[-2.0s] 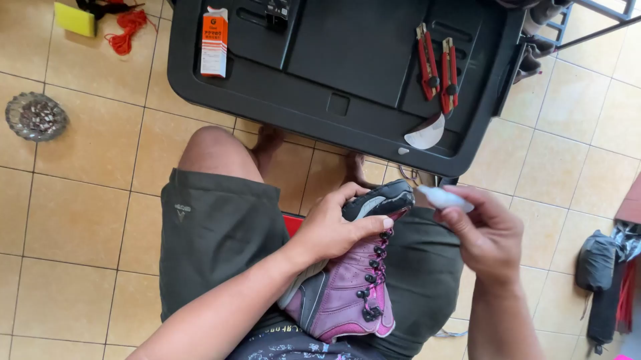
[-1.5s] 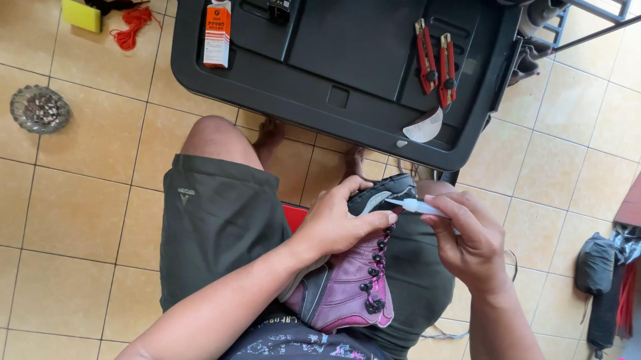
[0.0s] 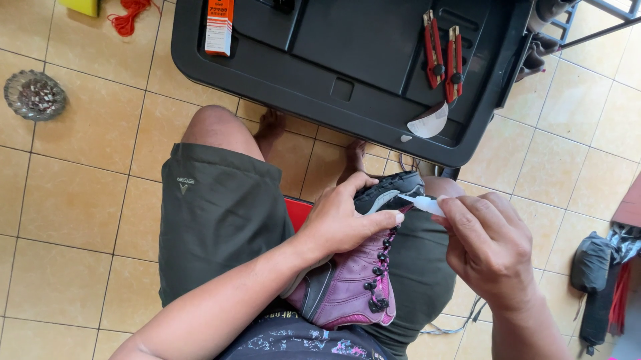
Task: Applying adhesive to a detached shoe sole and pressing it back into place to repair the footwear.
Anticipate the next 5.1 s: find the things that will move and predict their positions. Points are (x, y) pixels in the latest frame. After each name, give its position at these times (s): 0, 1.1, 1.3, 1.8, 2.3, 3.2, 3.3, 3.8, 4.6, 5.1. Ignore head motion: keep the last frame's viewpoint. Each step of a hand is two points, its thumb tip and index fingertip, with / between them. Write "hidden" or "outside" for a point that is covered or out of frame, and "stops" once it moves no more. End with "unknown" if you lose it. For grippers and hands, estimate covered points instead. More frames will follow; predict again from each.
small white glue bottle: (430, 206) (426, 210) (430, 209) (435, 209) (432, 210) (440, 210) (441, 210) (448, 211) (457, 206) (461, 198)
right hand: (453, 208)/(444, 202) (444, 215)/(440, 208) (452, 213)/(445, 207) (452, 213)/(450, 207) (453, 213)/(448, 208) (459, 216)/(456, 209) (460, 215)/(457, 209) (469, 216)/(464, 211) (465, 210)/(462, 202) (465, 197)/(458, 197)

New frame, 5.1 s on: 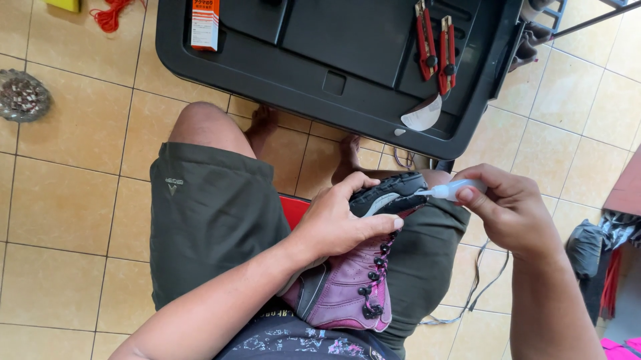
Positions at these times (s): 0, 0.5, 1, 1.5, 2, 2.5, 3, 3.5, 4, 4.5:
pink and purple hiking boot: (353, 261) (353, 261) (353, 261) (353, 262) (353, 262) (353, 262) (352, 263) (354, 255) (353, 246) (355, 240)
small white glue bottle: (456, 190) (456, 192) (459, 198) (457, 199) (455, 202) (457, 199) (477, 189) (422, 89) (397, 63) (390, 64)
left hand: (398, 223)/(379, 190) (398, 223)/(379, 189) (398, 223)/(380, 190) (399, 224)/(381, 189) (399, 224)/(380, 188) (398, 225)/(380, 190) (398, 226)/(382, 192) (390, 216)/(393, 162) (410, 200)/(397, 168) (409, 195)/(398, 164)
right hand: (460, 188)/(453, 189) (461, 191)/(456, 189) (464, 198)/(462, 197) (464, 198)/(461, 195) (463, 202)/(458, 198) (464, 200)/(463, 197) (487, 194)/(473, 183) (410, 100)/(424, 91) (386, 73)/(399, 56) (380, 69)/(392, 61)

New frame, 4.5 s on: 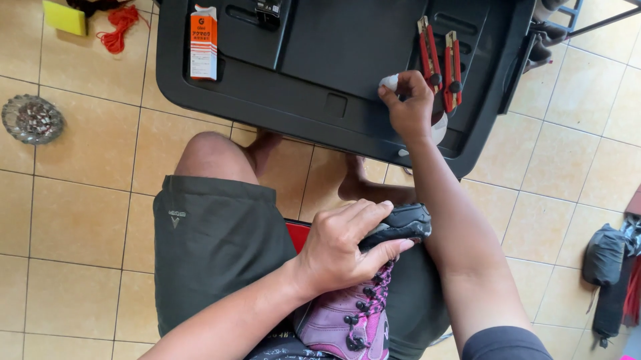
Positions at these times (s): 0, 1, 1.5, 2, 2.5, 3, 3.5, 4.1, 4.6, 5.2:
pink and purple hiking boot: (351, 290) (351, 299) (356, 317) (353, 324) (352, 325) (350, 325) (350, 327) (350, 326) (342, 299) (297, 260)
small white glue bottle: (391, 84) (489, 217) (466, 244) (463, 256) (466, 262) (466, 266) (469, 272) (497, 256) (457, 148) (391, 80)
left hand: (406, 243)/(395, 209) (408, 244)/(387, 215) (411, 261)/(406, 220) (413, 270)/(407, 229) (415, 271)/(408, 231) (416, 271)/(406, 232) (415, 272)/(405, 234) (412, 270)/(405, 233) (372, 242)/(363, 202) (280, 203)/(262, 161)
right hand: (380, 90)/(393, 81) (490, 227)/(489, 205) (473, 246)/(468, 225) (467, 256)/(468, 237) (474, 259)/(475, 245) (473, 262)/(478, 250) (475, 266)/(481, 253) (506, 257)/(494, 236) (439, 159)/(465, 141) (384, 89)/(395, 85)

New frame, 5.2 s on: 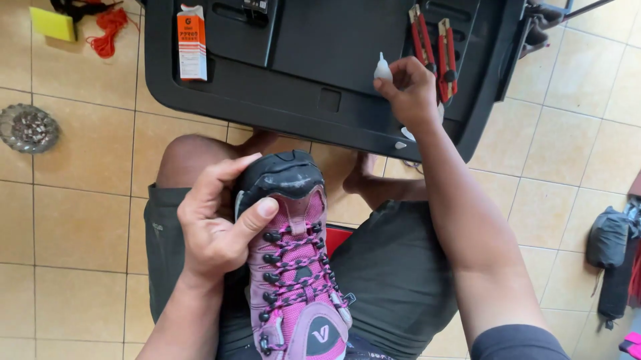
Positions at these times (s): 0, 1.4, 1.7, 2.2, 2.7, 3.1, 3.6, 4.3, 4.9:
pink and purple hiking boot: (290, 260) (329, 263) (349, 298) (364, 326) (357, 319) (359, 314) (362, 327) (359, 272) (353, 273)
left hand: (271, 204)/(251, 162) (361, 209)/(352, 168) (409, 250)/(408, 209) (425, 286)/(428, 246) (410, 284)/(412, 216) (402, 266)/(401, 228) (414, 282)/(408, 243) (364, 231)/(374, 203) (359, 220)/(369, 203)
right hand: (376, 82)/(388, 77) (434, 83)/(446, 69) (418, 256)/(422, 198) (432, 281)/(433, 240) (427, 266)/(423, 227) (414, 262)/(416, 216) (417, 274)/(416, 240) (387, 248)/(395, 170) (369, 236)/(392, 174)

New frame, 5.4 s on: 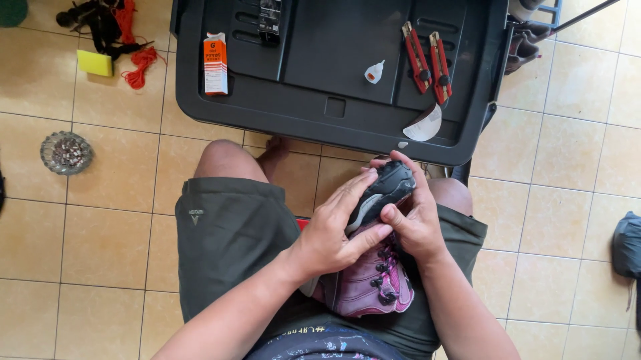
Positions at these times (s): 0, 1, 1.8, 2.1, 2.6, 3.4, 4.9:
pink and purple hiking boot: (361, 245) (359, 246) (358, 245) (358, 245) (360, 246) (356, 251) (347, 251)
left hand: (388, 231)/(376, 176) (354, 180)/(379, 165) (359, 186)/(378, 166) (359, 187)/(378, 165) (389, 234)/(381, 167) (372, 188)/(372, 174) (349, 174)/(368, 160)
right hand: (385, 211)/(395, 152) (385, 223)/(395, 155) (374, 213)/(397, 155) (374, 214)/(395, 156) (389, 208)/(399, 148) (394, 204)/(391, 158) (374, 204)/(378, 160)

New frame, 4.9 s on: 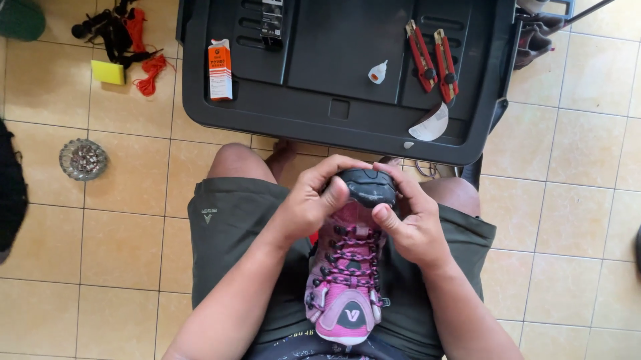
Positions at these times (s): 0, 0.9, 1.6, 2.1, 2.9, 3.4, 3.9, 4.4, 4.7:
pink and purple hiking boot: (349, 254) (336, 251) (335, 249) (343, 234) (342, 243) (342, 248) stops
left hand: (349, 177)/(368, 161) (367, 205)/(363, 169) (361, 200)/(360, 165) (367, 190)/(361, 154) (367, 191)/(363, 173) (371, 198)/(370, 181) stops
right hand: (376, 206)/(380, 162) (377, 212)/(375, 183) (367, 209)/(362, 181) (372, 189)/(374, 152) (362, 191)/(368, 173) (363, 198)/(368, 177) (362, 200)/(367, 185) stops

